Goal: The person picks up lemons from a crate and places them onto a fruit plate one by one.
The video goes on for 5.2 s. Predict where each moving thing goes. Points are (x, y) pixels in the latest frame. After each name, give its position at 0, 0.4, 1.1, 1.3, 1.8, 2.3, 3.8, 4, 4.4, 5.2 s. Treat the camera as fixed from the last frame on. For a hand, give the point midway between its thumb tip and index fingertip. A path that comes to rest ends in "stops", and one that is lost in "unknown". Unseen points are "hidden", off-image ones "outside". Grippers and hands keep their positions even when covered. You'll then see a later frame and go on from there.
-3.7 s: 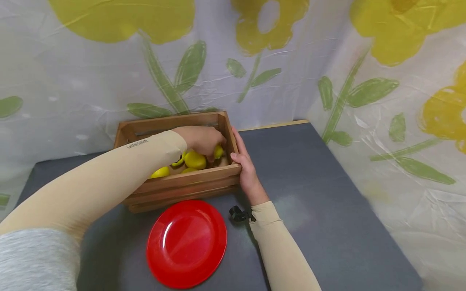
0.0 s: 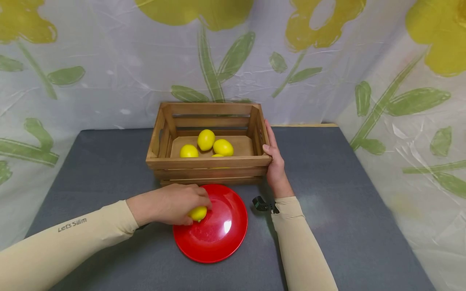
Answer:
left hand: (197, 217) (196, 215) (211, 187) (215, 170) (214, 141) (210, 138) (204, 147) (202, 148) (203, 150) (203, 142)

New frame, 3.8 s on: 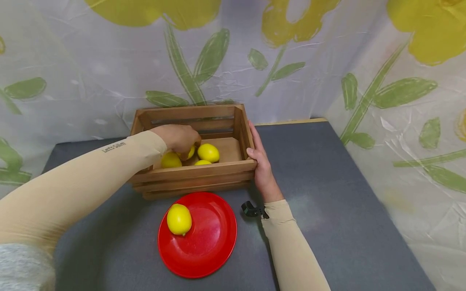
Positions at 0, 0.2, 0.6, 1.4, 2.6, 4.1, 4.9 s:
yellow lemon: (189, 152) (188, 152) (186, 153) (184, 143) (186, 199) (198, 216) (198, 215)
left hand: (187, 153) (186, 154) (186, 156) (183, 148) (188, 204) (196, 221) (195, 220)

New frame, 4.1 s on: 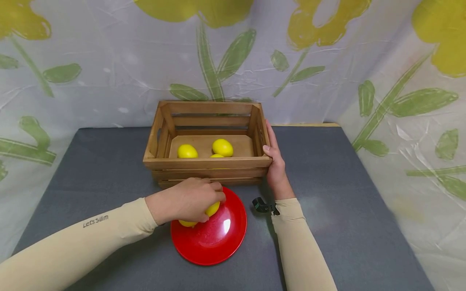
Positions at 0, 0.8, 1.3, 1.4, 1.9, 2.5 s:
left hand: (210, 212) (209, 211) (210, 210) (210, 210) (214, 193) unknown

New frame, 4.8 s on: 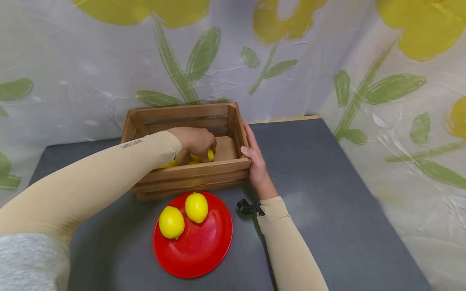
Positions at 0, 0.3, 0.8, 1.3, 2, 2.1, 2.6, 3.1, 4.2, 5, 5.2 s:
yellow lemon: (206, 155) (204, 153) (203, 148) (201, 145) (197, 152) (197, 156) (207, 195) (213, 214) (218, 233) stops
left hand: (207, 157) (205, 156) (201, 152) (199, 151) (196, 161) (196, 165) (205, 204) (208, 221) (214, 236) stops

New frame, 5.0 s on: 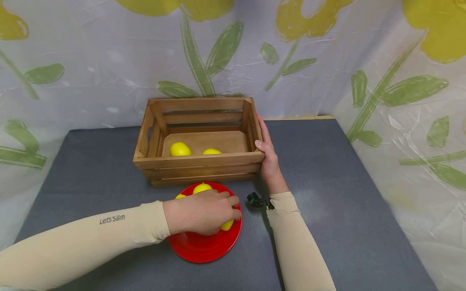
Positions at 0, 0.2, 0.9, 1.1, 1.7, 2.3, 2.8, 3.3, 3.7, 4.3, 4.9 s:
left hand: (223, 225) (223, 225) (222, 204) (223, 187) (217, 147) (213, 143) (216, 152) (214, 155) (214, 155) (215, 155) (210, 148)

